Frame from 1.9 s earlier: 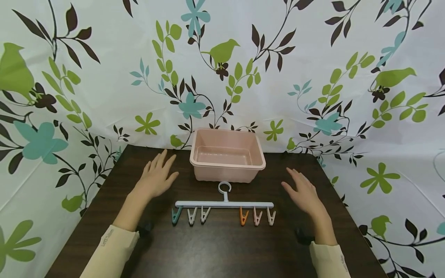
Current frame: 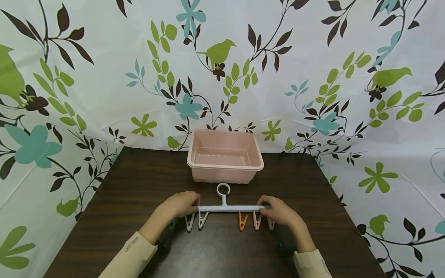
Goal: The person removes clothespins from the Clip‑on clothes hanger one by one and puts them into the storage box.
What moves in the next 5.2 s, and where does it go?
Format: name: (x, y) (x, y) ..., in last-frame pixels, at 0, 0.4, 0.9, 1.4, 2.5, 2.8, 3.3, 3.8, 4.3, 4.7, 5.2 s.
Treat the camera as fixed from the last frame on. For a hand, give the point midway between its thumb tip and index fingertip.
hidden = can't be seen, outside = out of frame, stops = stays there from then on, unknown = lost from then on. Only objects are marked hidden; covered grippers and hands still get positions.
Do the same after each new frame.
light blue clip hanger: (224, 208) (224, 208) (224, 206) (223, 203) (220, 192) (218, 189) (216, 184) (215, 179) (217, 175) (216, 174) (215, 172)
beige clothespin: (271, 223) (271, 224) (271, 222) (267, 216) hidden hidden hidden hidden (269, 181) stops
pink clothespin: (257, 222) (257, 222) (257, 221) (254, 213) (251, 202) (249, 199) (247, 192) (247, 186) (250, 181) (250, 180) (248, 177)
orange clothespin: (242, 222) (242, 222) (242, 220) (240, 213) (237, 201) (235, 198) (232, 193) (232, 187) (236, 183) (235, 181) (234, 178)
left hand: (194, 212) (194, 211) (193, 210) (191, 207) (203, 195) (206, 193) (205, 187) (204, 183) (207, 178) stops
right hand: (258, 212) (258, 213) (260, 212) (259, 209) (257, 200) (256, 197) (254, 188) (266, 175) (268, 177) (265, 181) (267, 183)

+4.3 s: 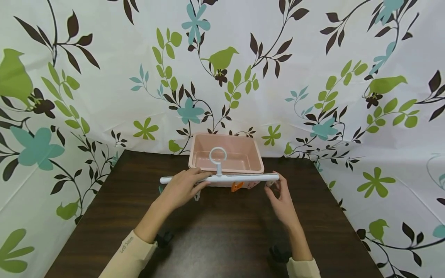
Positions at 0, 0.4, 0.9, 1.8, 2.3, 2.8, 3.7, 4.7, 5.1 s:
beige clothespin: (270, 184) (270, 183) (272, 183) (272, 184) (273, 184) (272, 186) (275, 190) stops
left hand: (209, 181) (208, 180) (206, 179) (205, 180) (204, 180) (203, 181) (202, 183) stops
right hand: (269, 181) (266, 184) (268, 187) (270, 186) (272, 186) (272, 188) (274, 194) stops

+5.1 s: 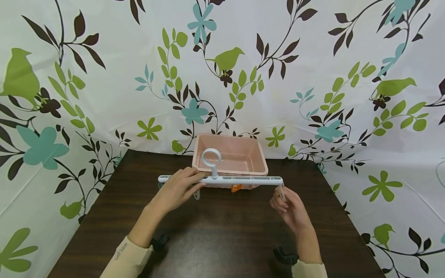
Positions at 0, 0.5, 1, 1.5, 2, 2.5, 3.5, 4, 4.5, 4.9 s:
beige clothespin: (281, 192) (280, 189) (274, 174) (266, 163) (254, 149) (248, 148) hidden hidden hidden hidden
right hand: (279, 195) (280, 189) (275, 176) (267, 160) (253, 153) (245, 154) (243, 156) (244, 163) (252, 171) (252, 180)

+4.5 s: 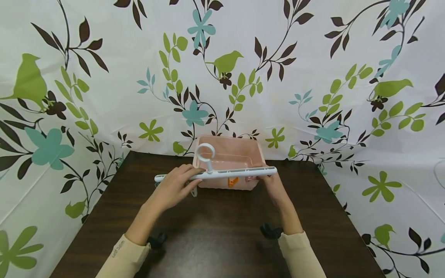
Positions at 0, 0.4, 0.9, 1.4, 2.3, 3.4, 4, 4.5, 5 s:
right hand: (251, 171) (251, 180) (243, 185) (244, 186) (247, 182) stops

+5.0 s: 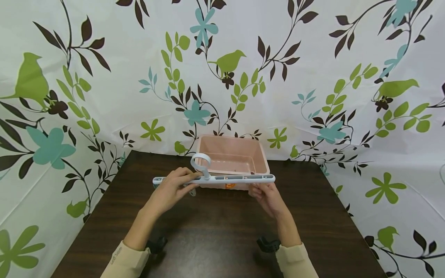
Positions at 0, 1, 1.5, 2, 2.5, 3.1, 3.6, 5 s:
pink clothespin: (254, 187) (256, 183) (253, 172) (252, 163) (250, 156) (247, 154) (243, 150) hidden
right hand: (252, 183) (255, 184) (256, 172) (256, 166) (254, 157) (245, 156) (240, 151) (248, 154)

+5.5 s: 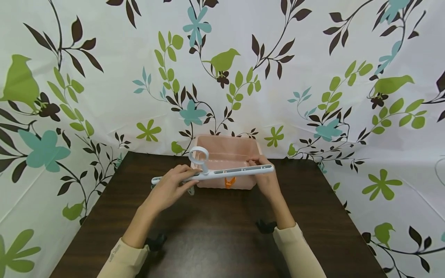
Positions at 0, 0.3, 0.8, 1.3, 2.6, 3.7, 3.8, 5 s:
right hand: (247, 162) (243, 168) (233, 177) (224, 184) (225, 184) (229, 184) (229, 185) (229, 189)

